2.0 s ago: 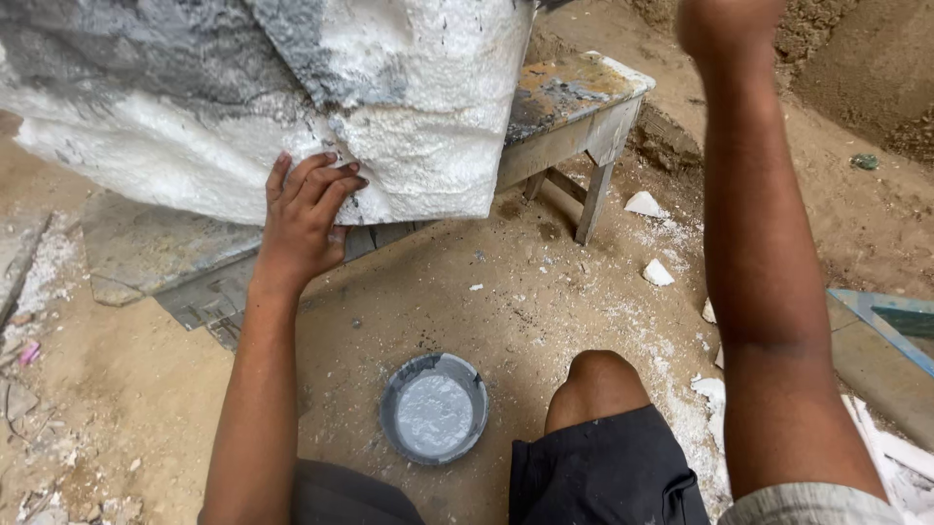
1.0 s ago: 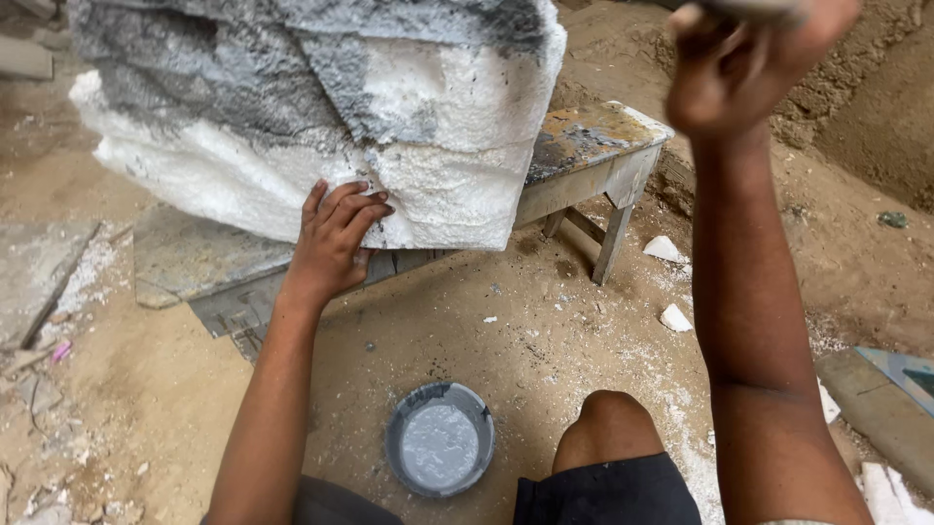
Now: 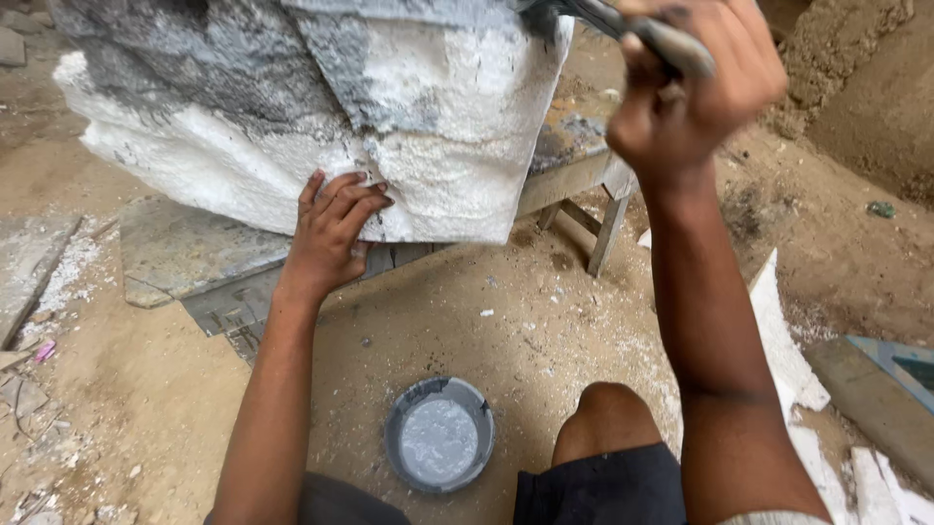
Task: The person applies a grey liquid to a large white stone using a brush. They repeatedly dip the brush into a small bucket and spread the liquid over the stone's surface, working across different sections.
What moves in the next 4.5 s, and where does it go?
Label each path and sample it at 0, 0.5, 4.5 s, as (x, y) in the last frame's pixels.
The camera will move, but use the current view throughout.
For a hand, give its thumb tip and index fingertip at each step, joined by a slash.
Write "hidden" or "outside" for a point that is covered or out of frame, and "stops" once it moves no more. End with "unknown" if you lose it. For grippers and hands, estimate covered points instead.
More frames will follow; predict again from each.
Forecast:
wide paintbrush coated in grey paint: (610, 20) (640, 32) hidden

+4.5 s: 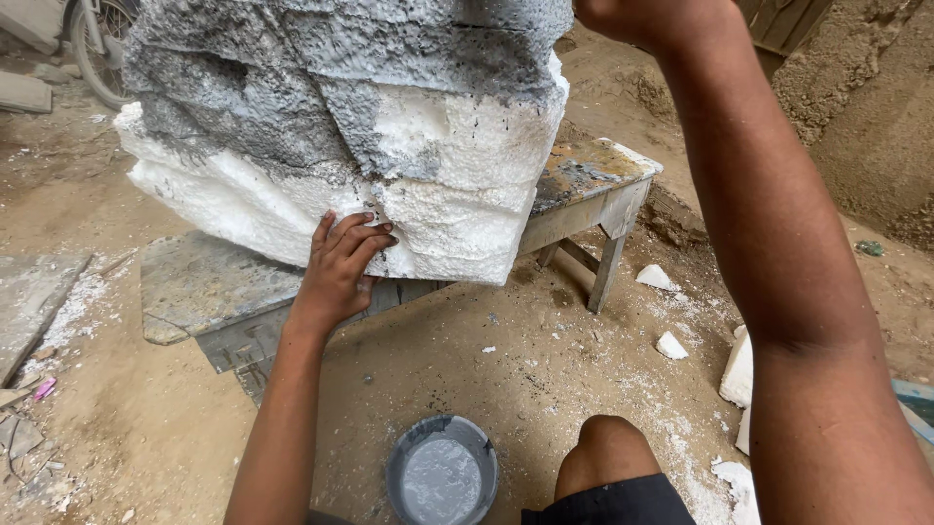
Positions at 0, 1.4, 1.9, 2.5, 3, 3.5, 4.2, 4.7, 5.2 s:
wide paintbrush coated in grey paint: hidden hidden hidden hidden (703, 112) (627, 113) (609, 147) (563, 143) (587, 99)
left hand: (372, 275)/(389, 243) (374, 269)/(392, 238) (373, 268)/(391, 238) (374, 269)/(395, 242) (329, 354)/(328, 312) outside outside outside (309, 377)/(281, 349)

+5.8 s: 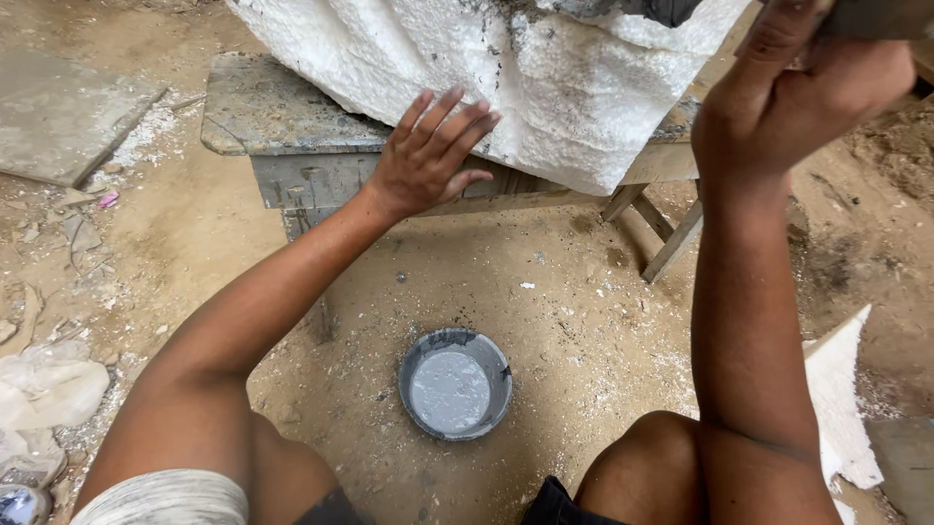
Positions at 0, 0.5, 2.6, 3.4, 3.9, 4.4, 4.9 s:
wide paintbrush coated in grey paint: (825, 15) outside outside outside outside outside outside
left hand: (489, 183)/(491, 126) (510, 163)/(538, 118) (741, 458)/(799, 396) (507, 104)/(508, 68) (491, 117)/(505, 73) (488, 120)/(502, 78) (484, 121)/(500, 78)
right hand: (806, 14)/(774, 21) outside outside/(894, 79) (932, 42)/outside (749, 9)/outside outside outside

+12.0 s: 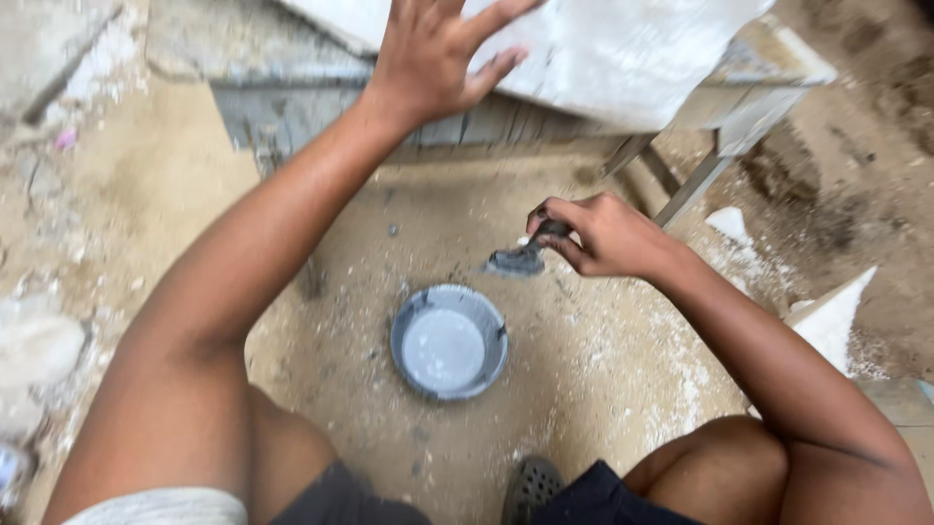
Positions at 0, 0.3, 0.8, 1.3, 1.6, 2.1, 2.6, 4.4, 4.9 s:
wide paintbrush coated in grey paint: (531, 248) (714, 97) outside outside outside outside outside outside outside
left hand: (502, 55)/(518, 8) (510, 50)/(522, 7) (498, 47)/(504, 5) (489, 47)/(499, 7) (487, 47)/(494, 10) (486, 50)/(495, 13) (485, 55)/(495, 21) (665, 80)/(715, 79) (538, 4)/(600, 43)
right hand: (550, 241)/(541, 230) (813, 52)/(865, 26) outside outside outside outside outside (911, 11)/(871, 9) outside

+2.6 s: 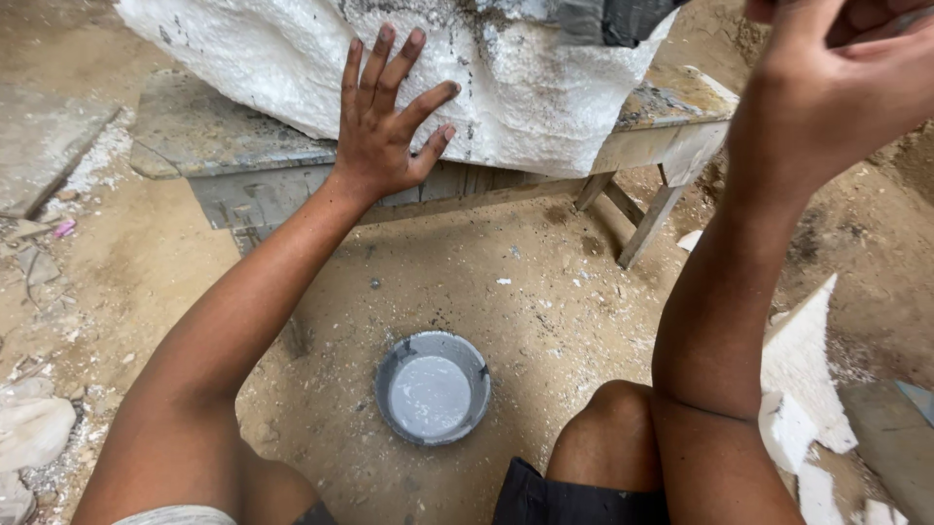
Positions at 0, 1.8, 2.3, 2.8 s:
wide paintbrush coated in grey paint: (649, 13) (704, 46) (700, 50) outside
left hand: (443, 124)/(448, 96) (573, 144)/(623, 136) (470, 89)/(532, 111) (471, 167)/(496, 118)
right hand: outside (779, 66)/(750, 66) (842, 16)/(855, 30) outside

